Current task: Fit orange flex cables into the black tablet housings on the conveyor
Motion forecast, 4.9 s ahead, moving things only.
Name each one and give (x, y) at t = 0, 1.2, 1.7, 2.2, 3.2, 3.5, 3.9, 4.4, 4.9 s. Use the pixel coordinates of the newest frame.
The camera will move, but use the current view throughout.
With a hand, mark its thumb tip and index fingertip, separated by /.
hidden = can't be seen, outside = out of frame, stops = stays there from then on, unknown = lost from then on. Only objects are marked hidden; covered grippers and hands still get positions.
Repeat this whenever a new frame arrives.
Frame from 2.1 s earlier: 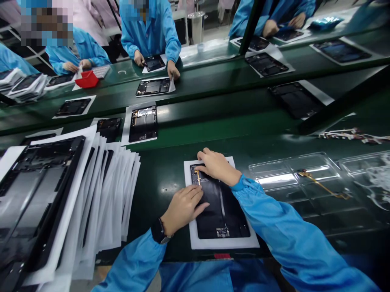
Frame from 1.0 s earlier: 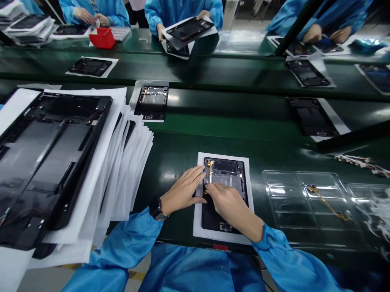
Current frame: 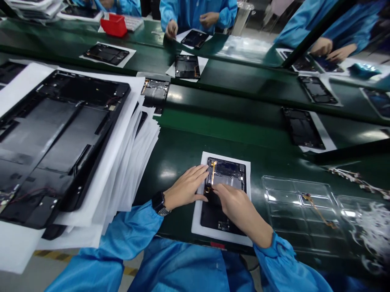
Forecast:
black tablet housing on white foam sheet: (224, 196) (212, 175) (199, 103) (182, 105) stops
black tablet housing on white foam sheet: (303, 128) (303, 128) (303, 128) (299, 115) (220, 198) (221, 200) (218, 200) (226, 204) (226, 204)
orange flex cable: (213, 177) (170, 99) stops
orange flex cable: (318, 212) (318, 212) (318, 212) (318, 212) (316, 204) (320, 225) (328, 273) (262, 197) (218, 174)
left hand: (206, 201)/(212, 173) (221, 140)/(219, 141) (245, 95)/(241, 95) (299, 142)/(296, 137) (224, 245)/(231, 236) (219, 168)/(218, 166) (223, 157)/(221, 162) (258, 200)/(256, 188) (212, 186)/(217, 183)

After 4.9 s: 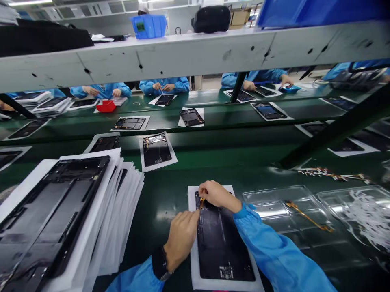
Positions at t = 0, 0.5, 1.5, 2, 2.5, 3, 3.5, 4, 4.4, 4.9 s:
orange flex cable: (201, 204) (200, 202) (202, 205) (203, 207) (203, 207) (204, 207) (203, 213) stops
left hand: (196, 219)/(200, 215) (200, 218)/(203, 216) (203, 223)/(206, 220) (204, 225)/(207, 222) (204, 225)/(207, 221) (205, 226)/(207, 216) (199, 234)/(206, 226) (200, 238)/(199, 203) (200, 239)/(198, 205) (200, 240)/(198, 206)
right hand: (204, 195)/(201, 198) (201, 196)/(201, 190) (201, 197)/(201, 187) (201, 197)/(202, 186) (201, 196)/(203, 186) (211, 192)/(205, 193) (218, 226)/(214, 224) (210, 231)/(206, 236) (203, 228)/(202, 231) (207, 232)/(200, 228)

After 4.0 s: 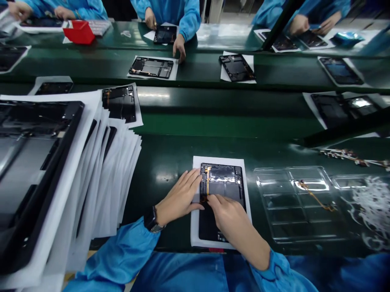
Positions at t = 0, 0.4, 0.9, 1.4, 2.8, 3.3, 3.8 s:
black tablet housing on white foam sheet: (222, 202) (222, 202) (222, 202) (222, 202) (198, 139) (197, 113) (170, 110)
orange flex cable: (207, 185) (211, 182) (213, 182) (212, 181) (160, 105) stops
orange flex cable: (316, 198) (316, 198) (316, 198) (316, 198) (302, 182) hidden hidden
left hand: (202, 207)/(206, 176) (201, 208)/(205, 178) (202, 209)/(204, 178) (202, 205)/(205, 179) (211, 111)/(211, 109) (213, 87)/(206, 86) (281, 124)/(276, 121)
right hand: (214, 203)/(209, 206) (207, 200)/(205, 203) (211, 204)/(205, 200) (209, 205)/(201, 205) (311, 179)/(306, 180) unknown

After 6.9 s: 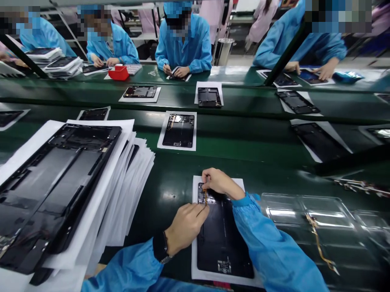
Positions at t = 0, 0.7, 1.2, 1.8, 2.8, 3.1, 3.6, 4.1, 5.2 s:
left hand: (205, 213)/(209, 209) (203, 212)/(208, 208) (207, 218)/(211, 214) (207, 219)/(211, 214) (204, 223)/(211, 215) (201, 227)/(209, 216) (199, 224)/(209, 214) (198, 231)/(204, 201) (199, 229)/(204, 203)
right hand: (204, 187)/(206, 184) (205, 187)/(210, 182) (206, 188)/(211, 180) (206, 188)/(211, 179) (227, 200)/(219, 200) (232, 212)/(230, 214) (219, 223)/(216, 221) (206, 223)/(204, 224) (204, 226)/(197, 223)

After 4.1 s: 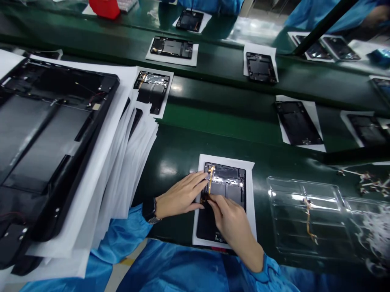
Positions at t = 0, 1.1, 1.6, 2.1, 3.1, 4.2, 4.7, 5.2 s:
black tablet housing on white foam sheet: (222, 203) (222, 203) (222, 203) (219, 202) (174, 96) stops
black tablet housing on white foam sheet: (299, 122) (299, 122) (299, 122) (299, 122) (299, 122) (236, 216) stops
orange flex cable: (210, 182) (211, 183) (211, 180) (162, 90) stops
orange flex cable: (308, 221) (308, 221) (308, 221) (308, 221) (335, 216) hidden hidden (296, 283)
left hand: (202, 206)/(212, 180) (203, 205)/(211, 182) (203, 206)/(212, 182) (219, 167)/(220, 157) (259, 100)/(253, 98) (225, 191)/(220, 185) (232, 171)/(229, 172) (242, 172)/(235, 165)
right hand: (212, 201)/(209, 201) (210, 203)/(202, 200) (211, 202)/(204, 203) (277, 206)/(269, 206) (352, 222)/(343, 218) unknown

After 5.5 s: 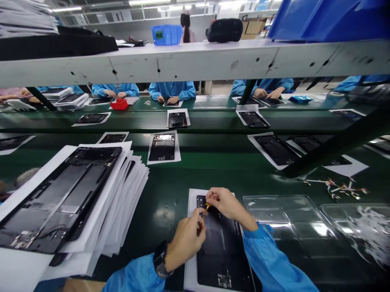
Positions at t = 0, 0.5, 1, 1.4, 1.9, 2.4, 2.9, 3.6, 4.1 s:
orange flex cable: (207, 208) (203, 210) (203, 211) (203, 211) (204, 213) (203, 212) (203, 212) (204, 213) (205, 220)
left hand: (204, 230)/(206, 213) (199, 224)/(205, 221) (203, 225)/(206, 220) (202, 223)/(208, 222) (204, 229)/(209, 226) (204, 228)/(209, 226) (204, 228)/(209, 226) (202, 232)/(207, 222) (199, 237)/(207, 228)
right hand: (207, 200)/(207, 201) (202, 200)/(201, 197) (203, 203)/(204, 192) (203, 199)/(205, 191) (203, 201)/(207, 190) (204, 201)/(207, 190) (203, 200)/(207, 190) (218, 216)/(212, 218) (222, 233)/(223, 238)

